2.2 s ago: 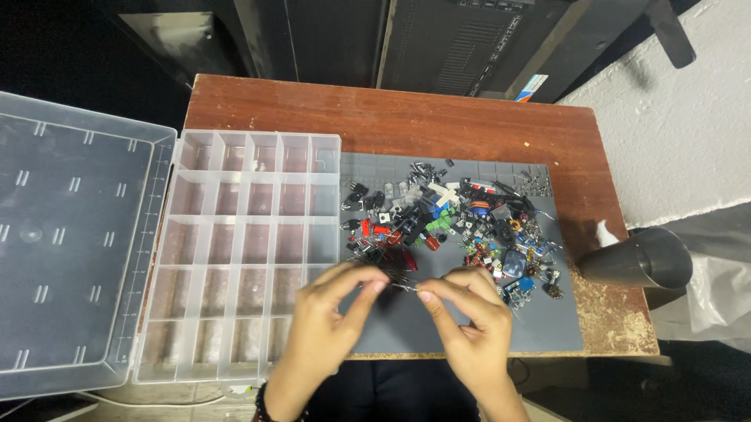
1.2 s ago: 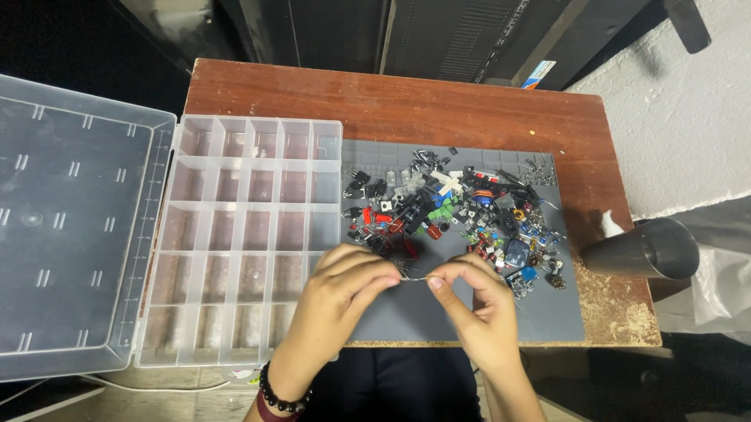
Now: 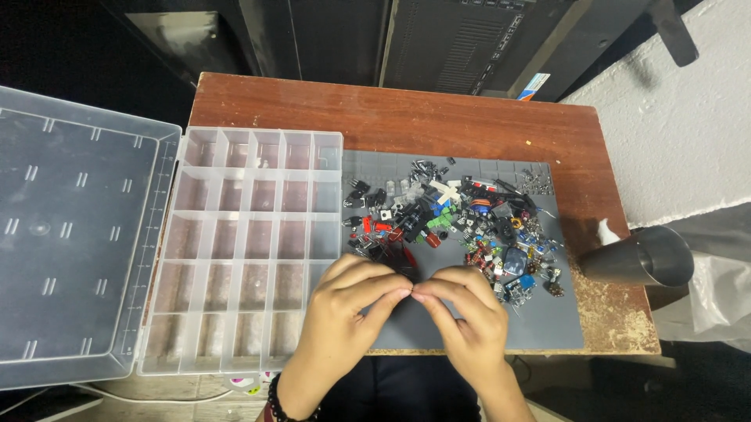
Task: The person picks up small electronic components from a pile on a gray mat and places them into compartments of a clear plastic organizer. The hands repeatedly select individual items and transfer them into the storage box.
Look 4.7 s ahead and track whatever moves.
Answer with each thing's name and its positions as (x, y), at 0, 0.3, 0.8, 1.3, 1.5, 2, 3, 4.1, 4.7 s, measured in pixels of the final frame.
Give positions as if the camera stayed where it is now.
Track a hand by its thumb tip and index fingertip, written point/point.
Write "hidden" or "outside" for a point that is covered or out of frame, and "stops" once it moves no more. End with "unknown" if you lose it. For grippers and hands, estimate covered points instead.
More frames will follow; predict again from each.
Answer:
left hand: (405, 289)/(409, 288) (406, 292)/(408, 291) (406, 291)/(411, 286) (405, 291)/(411, 281) (403, 288)/(408, 283) (402, 289)/(410, 280) (405, 299)/(410, 291) (365, 285)/(371, 284) (316, 285)/(319, 281)
right hand: (420, 293)/(416, 289) (419, 294)/(416, 292) (421, 292)/(419, 284) (423, 288)/(420, 287) (421, 291)/(418, 289) (421, 293)/(418, 290) (422, 292)/(419, 296) (410, 294)/(410, 290) (335, 336)/(335, 333)

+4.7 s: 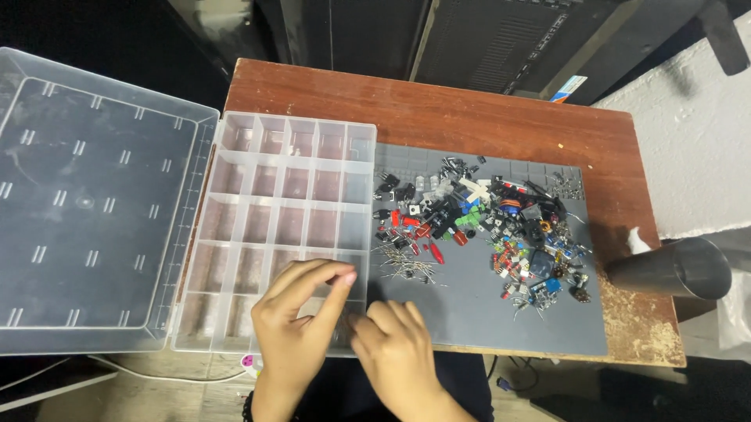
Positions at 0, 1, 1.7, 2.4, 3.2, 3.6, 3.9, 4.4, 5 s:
small wire-lead component: hidden hidden (420, 266) (429, 283) (439, 291) (433, 299) (442, 282) (439, 288) (438, 289)
left hand: (347, 275)/(350, 271) (364, 279)/(367, 275) (407, 282)/(414, 256) (422, 289)/(423, 282) (425, 296)/(433, 292) (421, 298)/(426, 296) (411, 280)/(409, 246) (432, 290)/(438, 285) (431, 287)/(431, 289)
right hand: (356, 328)/(357, 325) (403, 280)/(407, 260) (434, 273)/(426, 274) (435, 288)/(431, 284) (446, 291)/(439, 297) (444, 299)/(439, 301) (456, 286)/(452, 290) (441, 295)/(441, 291) (444, 292)/(444, 291)

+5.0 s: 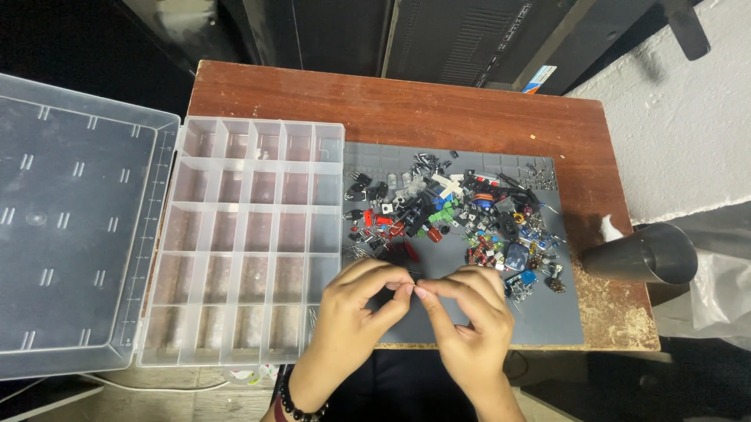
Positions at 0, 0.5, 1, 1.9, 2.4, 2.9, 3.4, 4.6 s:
small wire-lead component: (414, 286) (413, 288) (417, 298) (418, 302) (418, 291) (418, 287) stops
left hand: (408, 284)/(408, 286) (402, 286)/(405, 289) (410, 295)/(411, 297) (413, 302)/(414, 301) (404, 294)/(407, 284) (404, 297)/(411, 287) (405, 290)/(409, 286) (415, 291)/(417, 270)
right hand: (420, 289)/(421, 287) (425, 290)/(426, 291) (423, 305)/(422, 301) (425, 299)/(419, 299) (427, 289)/(425, 296) (423, 290)/(421, 293) (418, 291)/(420, 281) (427, 286)/(424, 284)

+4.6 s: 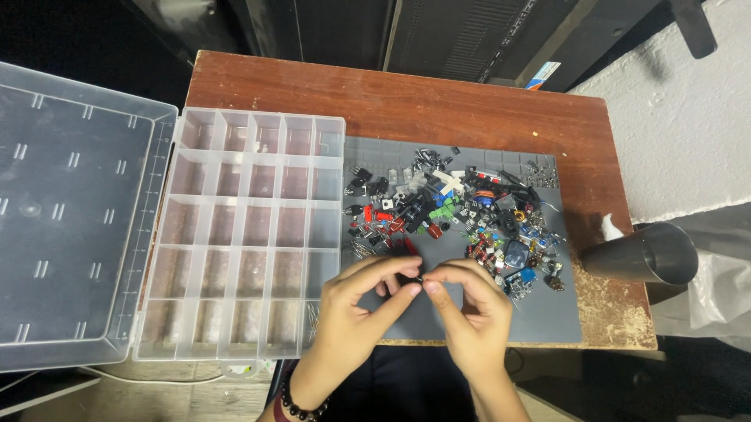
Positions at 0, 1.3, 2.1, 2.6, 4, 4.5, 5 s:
small wire-lead component: (420, 280) (418, 283) (416, 285) (417, 285) (417, 277) (423, 283) (430, 295)
left hand: (419, 286)/(420, 265) (414, 284)/(411, 279) (412, 289)/(416, 282) (408, 282)/(415, 283) (406, 278)/(407, 276) (421, 288)/(424, 276) (426, 295)/(426, 295)
right hand: (430, 281)/(427, 279) (419, 292)/(421, 282) (419, 291)/(423, 285) (422, 289)/(424, 287) (434, 280)/(433, 278) (433, 285)/(433, 281) (438, 294)/(437, 292)

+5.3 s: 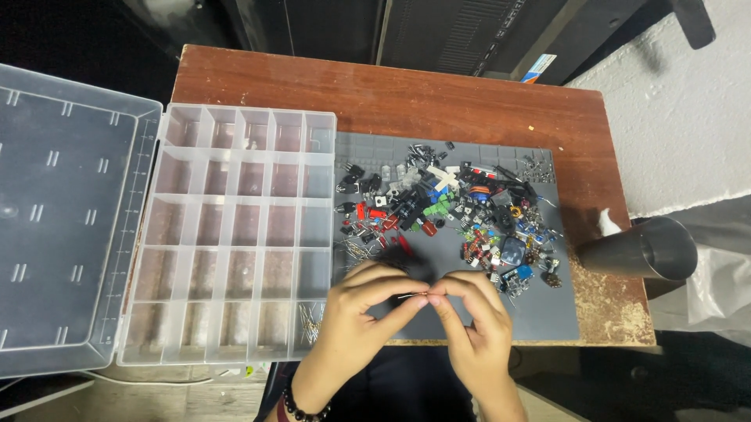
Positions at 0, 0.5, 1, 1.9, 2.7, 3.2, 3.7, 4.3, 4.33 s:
left hand: (426, 298)/(427, 290) (418, 290)/(417, 289) (417, 288)/(417, 290) (415, 290)/(414, 296) (416, 285)/(411, 288) (413, 288)/(414, 289) (409, 285)/(411, 291) (407, 287)/(419, 284) (409, 287)/(419, 285)

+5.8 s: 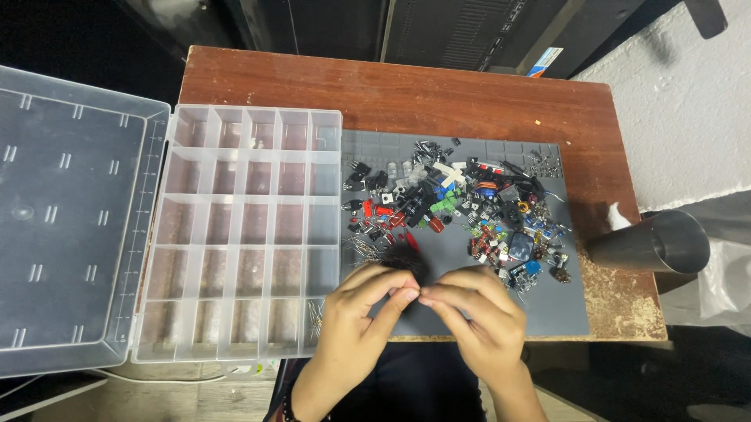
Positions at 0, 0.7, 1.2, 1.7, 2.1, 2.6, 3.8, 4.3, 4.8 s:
small bent wire-lead component: hidden hidden hidden hidden hidden (389, 270) (379, 274) (394, 285) (400, 294)
left hand: (412, 289)/(413, 294) (340, 316)/(340, 309) (320, 331)/(313, 338) (327, 314)/(322, 309) (366, 296)/(364, 292) (379, 283)/(376, 264) (369, 273)/(373, 282) (388, 284)/(392, 287) (395, 293)/(398, 299)
right hand: (428, 297)/(424, 293) (454, 284)/(449, 282) (420, 283)/(417, 276) (391, 270)/(387, 257) (388, 274)/(387, 270) (401, 272)/(397, 272) (394, 290)/(400, 266) (405, 287)/(399, 280) (401, 302)/(405, 290)

